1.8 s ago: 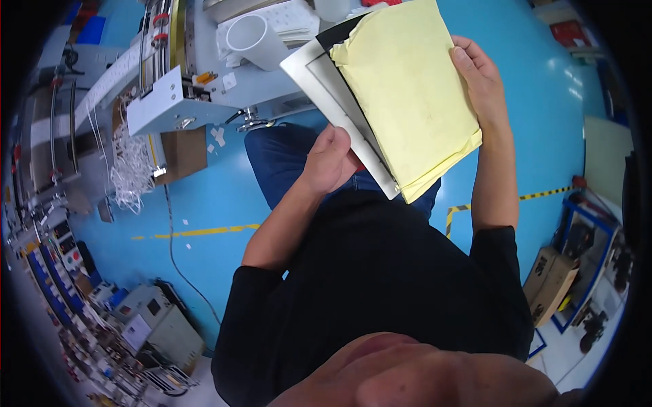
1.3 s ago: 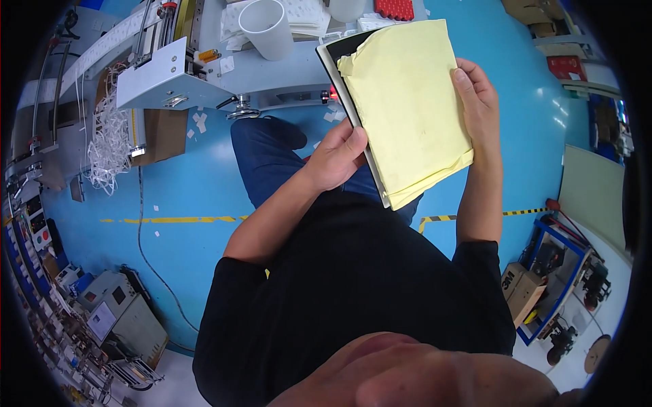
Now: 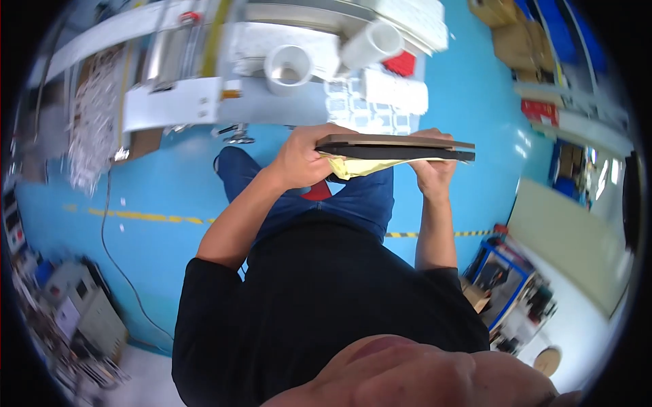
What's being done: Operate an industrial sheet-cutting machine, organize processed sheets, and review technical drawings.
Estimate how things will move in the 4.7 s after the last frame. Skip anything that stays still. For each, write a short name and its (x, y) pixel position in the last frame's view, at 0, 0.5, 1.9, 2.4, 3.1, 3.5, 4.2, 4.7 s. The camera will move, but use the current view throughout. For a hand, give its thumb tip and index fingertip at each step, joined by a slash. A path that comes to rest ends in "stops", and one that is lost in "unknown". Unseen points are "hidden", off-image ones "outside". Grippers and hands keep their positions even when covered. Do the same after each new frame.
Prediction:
die board stacked with black foam and yellow sheets: (392, 153) (91, 225) (56, 341) (39, 314) hidden hidden hidden hidden
left hand: (350, 165)/(356, 136) (108, 254)/(91, 243) (65, 337)/(62, 337) (45, 325)/(44, 318) unknown
right hand: (401, 160)/(415, 143) (95, 181)/(75, 145) unknown

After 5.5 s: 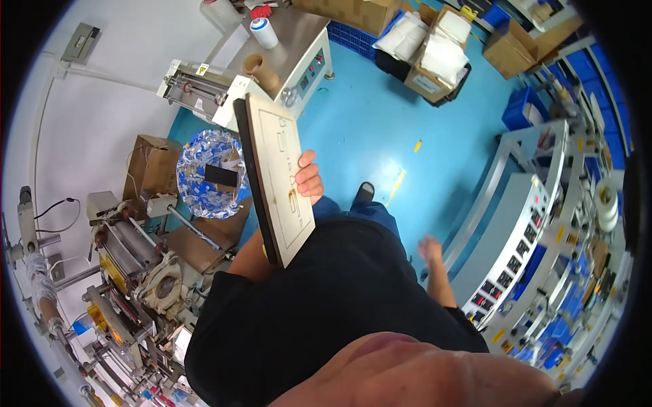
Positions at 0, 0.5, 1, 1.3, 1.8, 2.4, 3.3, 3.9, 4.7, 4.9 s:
die board stacked with black foam and yellow sheets: (275, 178) (258, 71) (252, 19) (268, 4) outside outside outside outside stops
left hand: (287, 151)/(303, 163) (262, 60)/(268, 62) (249, 13)/(256, 14) (260, 4)/(268, 3) outside outside outside outside stops
right hand: (426, 238)/(423, 238) (395, 42)/(396, 43) outside outside outside outside outside outside outside outside

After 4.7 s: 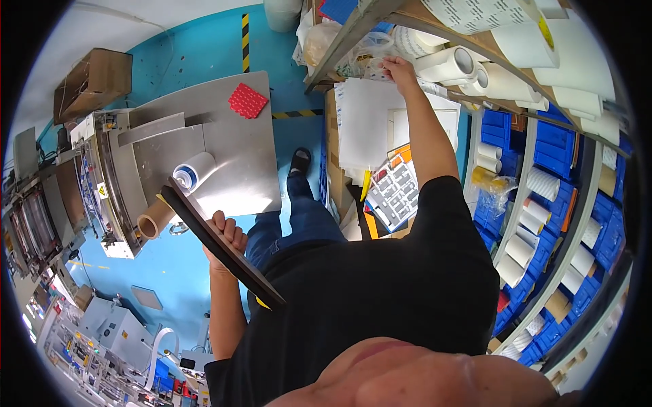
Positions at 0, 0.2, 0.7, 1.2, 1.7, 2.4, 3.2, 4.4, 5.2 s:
die board stacked with black foam and yellow sheets: (221, 247) (224, 245) (223, 254) (237, 234) (226, 278) (176, 280) (256, 201) (244, 168) (244, 168)
clear sheet with silver window frames: (393, 192) (393, 192) (393, 192) hidden hidden hidden hidden (385, 183) (418, 217)
silver cutout sheet with red logos: hidden hidden hidden hidden hidden hidden hidden (375, 175) (395, 198)
left hand: (205, 222)/(218, 228) (209, 219)/(221, 228) (204, 229)/(218, 237) (215, 221)/(233, 193) (199, 279)/(211, 247) (172, 265)/(175, 245) (202, 264)/(204, 260) (266, 218)/(262, 216) (376, 207)/(372, 203)
right hand: (383, 60)/(382, 58) (380, 65)/(380, 62) (371, 68)/(369, 67) (249, 202)/(241, 192) (249, 218)/(239, 206) (213, 277)/(205, 263) (267, 199)/(269, 191) (388, 202)/(388, 206) (398, 236)/(400, 231)

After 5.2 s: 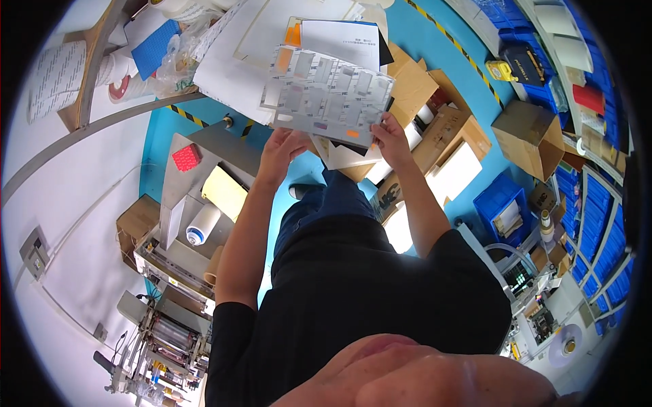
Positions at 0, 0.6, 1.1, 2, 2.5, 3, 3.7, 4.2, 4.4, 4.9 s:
clear sheet with silver window frames: (332, 96) (361, 178) (379, 308) (439, 354) (432, 357) (445, 346) (427, 358) (429, 362) (430, 365) (433, 368)
silver cutout sheet with red logos: (324, 98) (351, 175) (391, 270) (463, 349) (459, 350) (457, 337) (451, 341) (449, 344) (452, 344) (451, 352)
left hand: (296, 131)/(301, 128) (312, 201)/(320, 188) (343, 278)/(352, 260) (439, 353)/(447, 346) (446, 354)/(453, 346) (449, 342)/(455, 333) (445, 343)/(450, 338) (447, 349)/(454, 342) (437, 351)/(449, 344) (427, 357)/(437, 353)
right hand: (373, 125)/(372, 116) (413, 204)/(416, 202) (414, 339)/(414, 344) (432, 358)/(430, 360) (428, 361)/(428, 364) (421, 363)/(420, 362) (413, 367)/(414, 372) (417, 369)/(417, 375) (420, 378)/(426, 375) (421, 380)/(424, 376)

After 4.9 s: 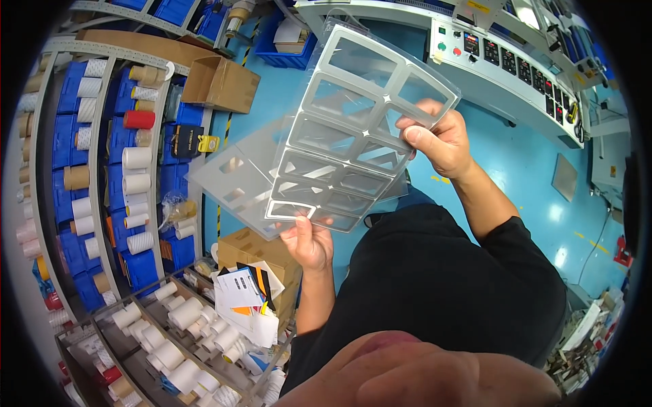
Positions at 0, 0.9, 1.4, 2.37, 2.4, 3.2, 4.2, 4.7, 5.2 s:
clear sheet with silver window frames: (351, 137) (353, 150) (319, 180) (284, 127) (288, 128) (311, 109) (281, 140) (291, 136) (368, 65)
silver cutout sheet with red logos: (270, 173) (277, 174) (263, 156) (299, 190) (302, 189) (316, 211) (314, 216) (311, 215) (234, 223)
left hand: (298, 219)/(283, 203) (290, 222)/(275, 204) (226, 208)/(232, 195) (265, 195)/(270, 188) (265, 195)/(270, 189) (265, 203)/(263, 185) (251, 205)/(245, 190) (246, 205)/(245, 191) (245, 179)/(269, 165)
right hand: (410, 135)/(399, 128) (452, 143)/(413, 134) (377, 128)/(373, 124) (386, 146)/(377, 129) (385, 146)/(376, 131) (352, 89)/(340, 84) (328, 115)/(313, 94) (357, 114)/(335, 96) (419, 67)/(402, 57)

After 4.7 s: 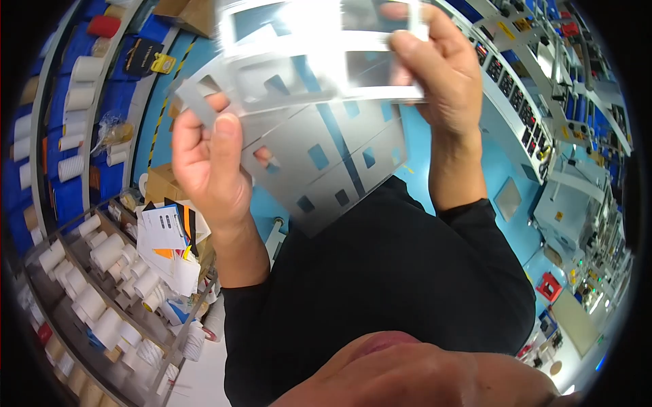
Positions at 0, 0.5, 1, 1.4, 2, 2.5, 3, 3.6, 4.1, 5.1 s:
clear sheet with silver window frames: (326, 46) (407, 22) outside (321, 10) (370, 11) (362, 11) outside outside outside (196, 215)
silver cutout sheet with red logos: (306, 153) (184, 148) (221, 129) (266, 123) (261, 76) (227, 103) (247, 93) (208, 65) (203, 59) (198, 216)
left hand: (222, 120)/(221, 101) (212, 94)/(253, 81) (241, 81)/(305, 89) (297, 96)/(350, 126) (165, 178)/(231, 127) (129, 200)/(168, 158) (237, 155)/(250, 143) (235, 127)/(223, 77) (236, 118)/(232, 79) (211, 227)/(211, 225)
right hand: (421, 58)/(409, 27) (459, 49)/(447, 33) (425, 68)/(410, 46) (391, 66)/(375, 40) (406, 76)/(400, 60) (396, 108)/(390, 81) (446, 25)/(434, 6) (451, 50)/(439, 31) (443, 46)/(436, 27) (276, 162)/(273, 156)

